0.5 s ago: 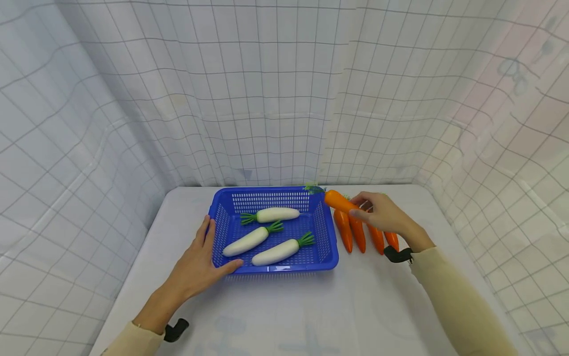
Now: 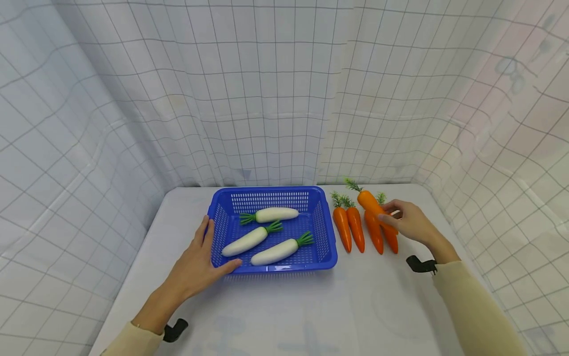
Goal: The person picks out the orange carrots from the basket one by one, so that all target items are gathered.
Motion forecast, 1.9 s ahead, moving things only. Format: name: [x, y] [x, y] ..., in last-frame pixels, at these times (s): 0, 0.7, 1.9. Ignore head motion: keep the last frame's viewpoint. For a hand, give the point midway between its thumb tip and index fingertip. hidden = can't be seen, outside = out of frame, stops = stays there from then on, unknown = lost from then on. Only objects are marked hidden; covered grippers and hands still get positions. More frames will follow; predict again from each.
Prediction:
orange toy carrot: [374, 208] [401, 220] [404, 225]
right hand: [369, 214] [397, 227] [399, 230]

